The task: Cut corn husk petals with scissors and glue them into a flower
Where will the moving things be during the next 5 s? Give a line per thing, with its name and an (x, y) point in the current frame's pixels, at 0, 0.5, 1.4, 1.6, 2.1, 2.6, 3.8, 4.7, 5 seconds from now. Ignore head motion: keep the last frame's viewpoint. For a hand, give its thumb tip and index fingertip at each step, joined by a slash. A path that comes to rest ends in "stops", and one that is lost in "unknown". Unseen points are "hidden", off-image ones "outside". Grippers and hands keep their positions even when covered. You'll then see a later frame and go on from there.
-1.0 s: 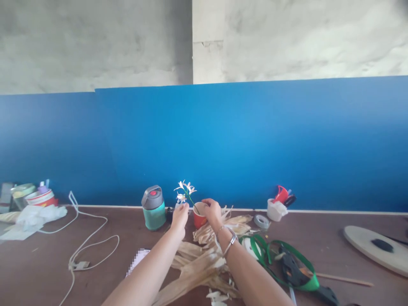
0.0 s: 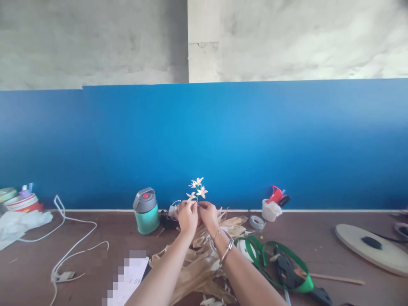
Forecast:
left hand: (195, 204)/(197, 202) (193, 202)/(194, 203) (194, 203)/(193, 201) (193, 203)/(192, 200) (180, 201)/(181, 196) (118, 284)/(119, 271) (197, 294)/(209, 288) (202, 295)/(207, 297) (205, 293)/(208, 293)
right hand: (201, 207)/(198, 203) (201, 207)/(198, 204) (201, 207)/(199, 204) (201, 207)/(200, 203) (220, 214)/(218, 205) (208, 285)/(197, 277) (226, 290)/(216, 288) (219, 298)/(209, 292) (216, 293)/(211, 297)

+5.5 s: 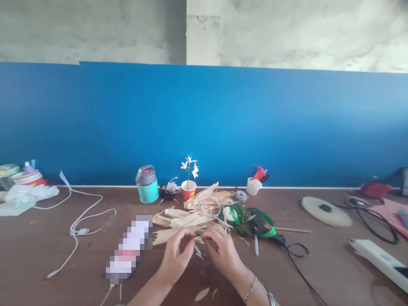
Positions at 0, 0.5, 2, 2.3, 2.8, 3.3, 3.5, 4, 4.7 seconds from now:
left hand: (195, 238)/(196, 240) (197, 235)/(194, 246) (196, 243)/(201, 231) (191, 241)/(199, 236) (194, 238)/(196, 242) (194, 239)/(195, 245) (193, 237)/(194, 245) (188, 232)/(187, 230) (193, 237)/(195, 243)
right hand: (207, 237)/(202, 242) (203, 234)/(202, 238) (207, 238)/(210, 243) (205, 241)/(207, 245) (204, 240)/(200, 244) (204, 242)/(204, 249) (205, 241)/(203, 248) (208, 235)/(208, 241) (203, 239)/(202, 247)

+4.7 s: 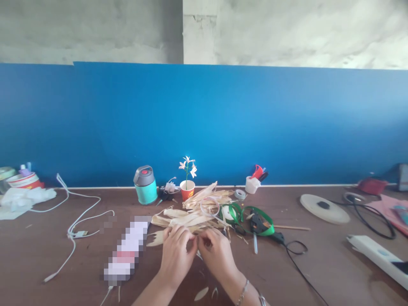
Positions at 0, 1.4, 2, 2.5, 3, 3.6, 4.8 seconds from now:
left hand: (192, 237)/(194, 243) (191, 237)/(193, 244) (190, 238)/(192, 245) (183, 239)/(187, 246) (193, 238)/(197, 242) (192, 233)/(196, 241) (194, 238)/(196, 243)
right hand: (202, 239)/(201, 246) (207, 234)/(203, 240) (212, 243)/(209, 246) (214, 239)/(208, 241) (207, 241)/(201, 242) (200, 234)/(202, 242) (203, 240)/(201, 244)

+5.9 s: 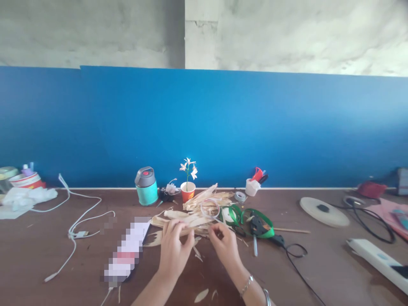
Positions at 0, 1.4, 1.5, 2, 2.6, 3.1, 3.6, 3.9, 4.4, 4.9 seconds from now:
small corn husk petal: (200, 229) (196, 242) (195, 242) (200, 240) stops
left hand: (188, 231)/(188, 228) (186, 239)/(190, 246) (186, 239)/(190, 246) (191, 238)/(199, 239) (192, 238)/(198, 235) (192, 239)/(196, 241) (190, 238)/(198, 234) (192, 238)/(198, 242) (193, 238)/(197, 240) (191, 238)/(193, 244)
right hand: (212, 229)/(211, 235) (204, 237)/(201, 243) (206, 236)/(202, 242) (203, 239)/(205, 247) (205, 237)/(204, 245) (206, 240)/(200, 232) (203, 234)/(204, 243) (201, 237)/(204, 246) (205, 238)/(200, 242) (204, 238)/(202, 244)

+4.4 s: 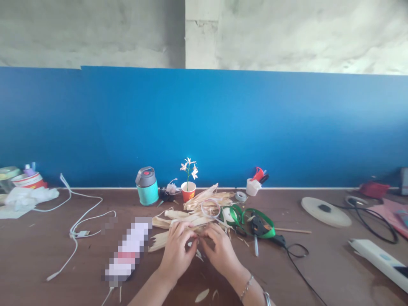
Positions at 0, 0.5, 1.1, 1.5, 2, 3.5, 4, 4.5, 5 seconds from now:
small corn husk petal: (199, 255) (199, 255) (199, 255) (199, 255) (196, 250) (198, 241) (199, 241) (199, 240) (198, 237)
right hand: (205, 238)/(200, 242) (204, 238)/(202, 243) (206, 237)/(200, 226) (204, 236)/(201, 240) (204, 248)/(201, 252) (202, 241)/(202, 243) (203, 240)/(204, 244) (201, 241)/(204, 244) (201, 237)/(204, 244)

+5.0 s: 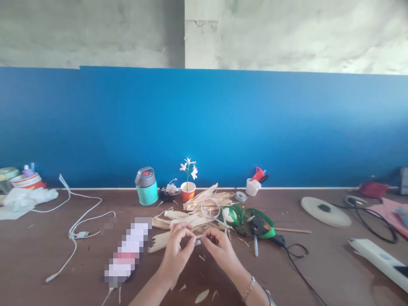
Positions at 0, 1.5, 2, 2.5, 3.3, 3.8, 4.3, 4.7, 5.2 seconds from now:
pointed oval corn husk petal: (201, 297) (201, 297) (201, 297) (201, 297) (201, 297) (201, 297) (203, 295) (201, 281) (201, 281)
left hand: (193, 237)/(194, 242) (187, 233)/(189, 239) (191, 240)/(195, 245) (187, 232)/(190, 237) (191, 238)/(194, 242) (185, 236)/(188, 240) outside/(212, 295) (188, 251)/(194, 255) (182, 243)/(187, 247)
right hand: (201, 237)/(204, 244) (209, 233)/(205, 230) (204, 239)/(202, 245) (211, 231)/(206, 227) (202, 237)/(200, 244) (207, 235)/(204, 242) (206, 239)/(201, 246) (208, 237)/(203, 239) (210, 246)/(205, 249)

